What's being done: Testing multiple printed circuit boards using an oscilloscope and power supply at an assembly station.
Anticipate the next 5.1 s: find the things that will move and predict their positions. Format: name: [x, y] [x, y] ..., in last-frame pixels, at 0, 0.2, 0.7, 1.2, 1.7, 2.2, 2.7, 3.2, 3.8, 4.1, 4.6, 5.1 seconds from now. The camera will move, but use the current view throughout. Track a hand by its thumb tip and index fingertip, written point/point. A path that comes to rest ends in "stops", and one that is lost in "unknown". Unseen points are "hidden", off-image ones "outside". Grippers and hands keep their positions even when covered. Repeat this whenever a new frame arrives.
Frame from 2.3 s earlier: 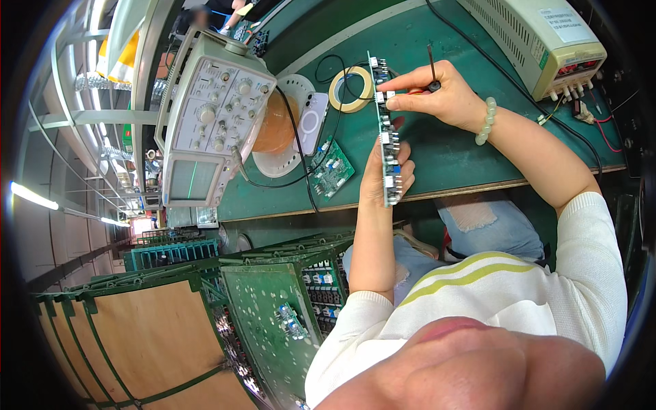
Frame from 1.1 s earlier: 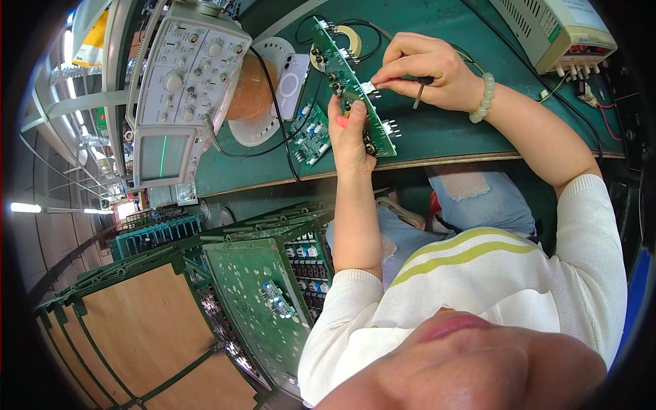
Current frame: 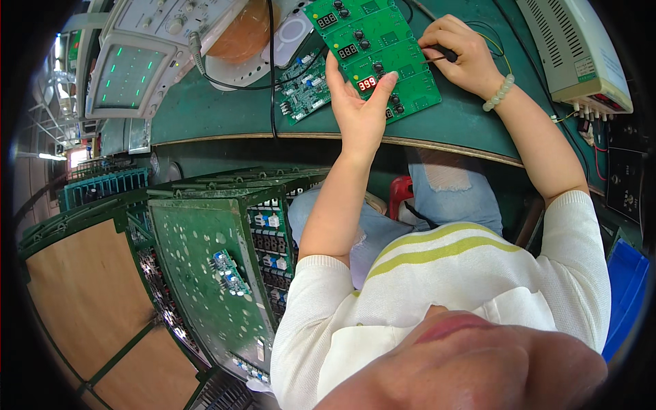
green circuit board panel with digit displays: [375, 51] [374, 51] [376, 51] [378, 51] [378, 46] [385, 43] [383, 43] [386, 43] [385, 46] [381, 42] [388, 48] [387, 46]
small black screwdriver: [439, 57] [437, 59] [434, 58] [436, 53] [428, 46] [418, 57] [414, 58] [415, 58] [416, 60] [418, 58] [422, 56] [421, 54]
left hand: [397, 77]/[343, 43] [397, 76]/[343, 45] [399, 78]/[346, 45] [402, 77]/[348, 45] [408, 79]/[347, 40] [420, 89]/[355, 39] [419, 90]/[352, 41] [411, 84]/[348, 44] [416, 86]/[354, 44] [410, 81]/[347, 38] stops
right hand: [430, 48]/[426, 44] [430, 49]/[426, 43] [429, 44]/[423, 38] [427, 40]/[425, 35] [401, 56]/[419, 34] [398, 69]/[418, 31] [395, 74]/[427, 42] [396, 76]/[427, 44] [397, 78]/[426, 44] [394, 68]/[423, 37] [396, 73]/[421, 39] [398, 70]/[434, 43]

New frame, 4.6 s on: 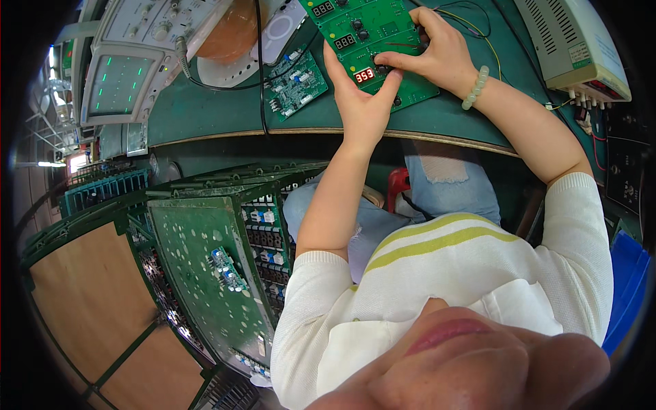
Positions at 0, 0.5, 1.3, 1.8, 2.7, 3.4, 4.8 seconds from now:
green circuit board panel with digit displays: [373, 39] [372, 38] [372, 38] [371, 38] [368, 37] [363, 42] [358, 37]
small black screwdriver: [408, 45] [408, 43] [409, 42] [409, 42] [417, 39] [400, 39] [389, 64]
left hand: [401, 73]/[336, 33] [400, 71]/[334, 31] [400, 72]/[332, 32] [398, 73]/[334, 34] [391, 69]/[330, 35] [353, 57]/[325, 39] [318, 70]/[327, 32]
right hand: [382, 63]/[407, 29] [384, 60]/[420, 32] [384, 62]/[407, 28] [383, 61]/[405, 27] [391, 48]/[401, 18] [427, 35]/[410, 28] [413, 62]/[406, 55]

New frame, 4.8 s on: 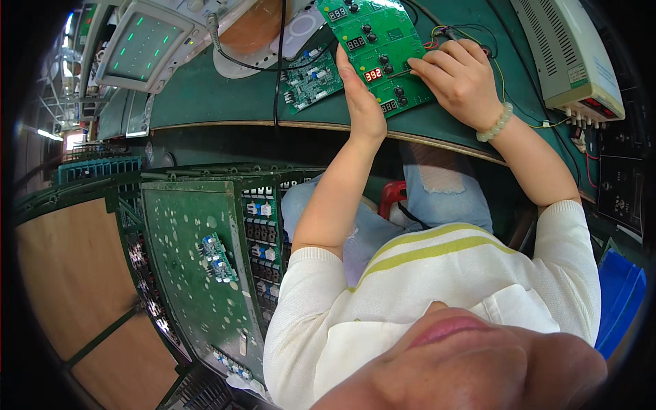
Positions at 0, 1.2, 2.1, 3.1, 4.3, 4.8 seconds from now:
green circuit board panel with digit displays: [379, 43] [380, 39] [381, 40] [406, 51] [359, 43] [378, 45]
small black screwdriver: [404, 72] [403, 69] [403, 72] [465, 61] [472, 68] [459, 75]
white test connector with wires: [428, 46] [428, 46] [428, 46] [436, 50] [423, 61] [413, 72]
left hand: [340, 67]/[350, 35] [338, 65]/[350, 33] [337, 67]/[349, 35] [406, 74]/[394, 41] [351, 57]/[365, 44] [381, 60]/[372, 45]
right hand: [426, 72]/[421, 64] [427, 70]/[423, 60] [424, 73]/[422, 64] [439, 61]/[433, 44] [432, 68]/[415, 53] [430, 78]/[427, 69]

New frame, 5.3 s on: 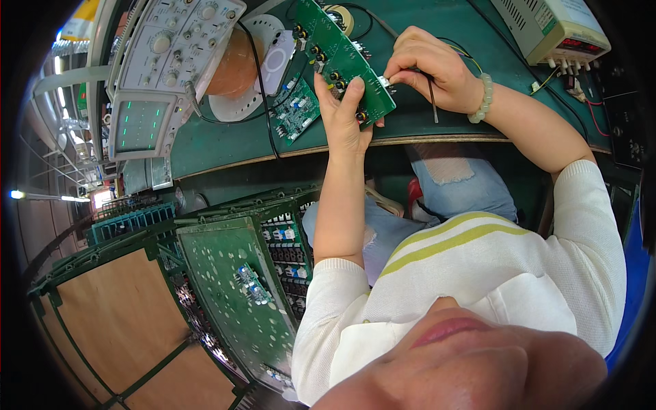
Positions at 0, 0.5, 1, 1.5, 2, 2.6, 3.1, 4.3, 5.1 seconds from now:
green circuit board panel with digit displays: [346, 61] [344, 62] [358, 40] [357, 44] [351, 44] [350, 43] [359, 44] stops
small black screwdriver: [432, 95] [423, 44] [429, 40] [425, 55] [420, 57] [423, 48] [419, 51] stops
left hand: [354, 76]/[336, 61] [368, 88]/[314, 55] [389, 90]/[344, 58] [388, 89]/[351, 61] [384, 87]/[347, 61] [384, 86]/[346, 61] [398, 94]/[352, 61] [397, 94]/[357, 64] [396, 94]/[358, 64]
right hand: [394, 81]/[393, 72] [398, 46]/[385, 36] [402, 44]/[393, 29] [400, 45]/[388, 24] [399, 52]/[388, 31] [403, 48]/[386, 28] [388, 71]/[391, 25] [384, 77]/[393, 28] [385, 79]/[392, 27]

